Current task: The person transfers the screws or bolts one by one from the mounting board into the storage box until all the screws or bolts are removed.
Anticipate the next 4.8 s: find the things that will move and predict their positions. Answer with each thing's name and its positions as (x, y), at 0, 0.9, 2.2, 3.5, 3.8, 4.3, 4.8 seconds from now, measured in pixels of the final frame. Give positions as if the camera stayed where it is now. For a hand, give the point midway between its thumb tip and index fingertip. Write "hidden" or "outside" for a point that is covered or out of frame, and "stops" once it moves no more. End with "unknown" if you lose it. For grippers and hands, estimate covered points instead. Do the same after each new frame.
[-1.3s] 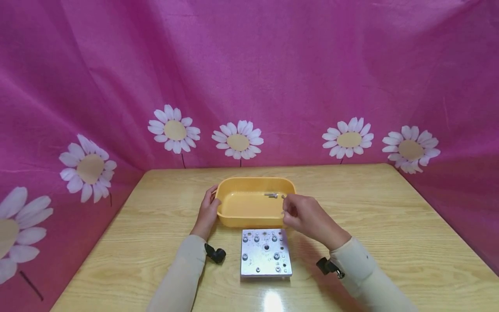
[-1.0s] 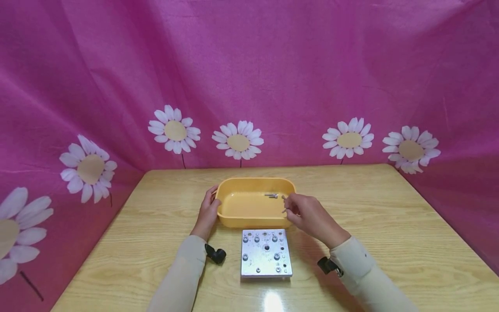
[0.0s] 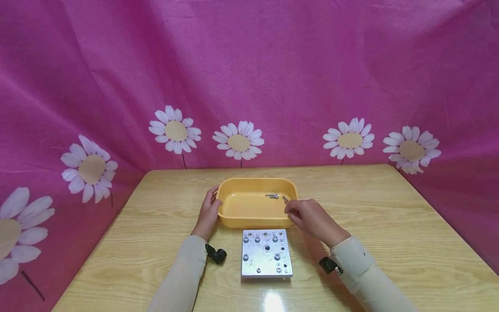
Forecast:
small silver screw: (285, 212) (264, 215) hidden hidden hidden hidden hidden
right hand: (289, 212) (285, 219) (278, 263) (283, 265) (283, 265) (280, 262) (279, 262)

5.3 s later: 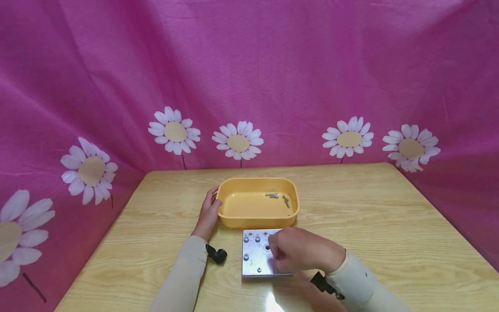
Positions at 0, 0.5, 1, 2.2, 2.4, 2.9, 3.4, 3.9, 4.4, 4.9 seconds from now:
small silver screw: hidden (275, 242) (279, 216) (285, 215) stops
right hand: (279, 256) (279, 237) (285, 211) (286, 210) (287, 211) (286, 211) (287, 210) (270, 220) (257, 260) (257, 266)

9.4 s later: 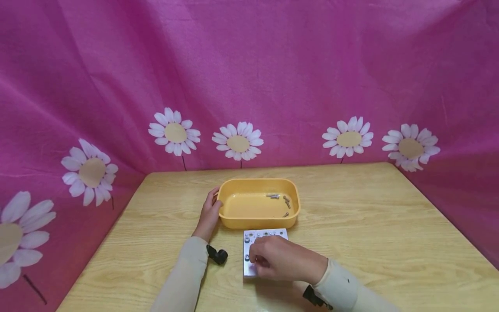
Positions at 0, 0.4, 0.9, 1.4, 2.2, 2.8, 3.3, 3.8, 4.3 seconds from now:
small silver screw: (254, 264) (256, 248) (267, 225) (276, 216) (282, 213) stops
right hand: (259, 260) (260, 245) (271, 222) (279, 214) (284, 211) stops

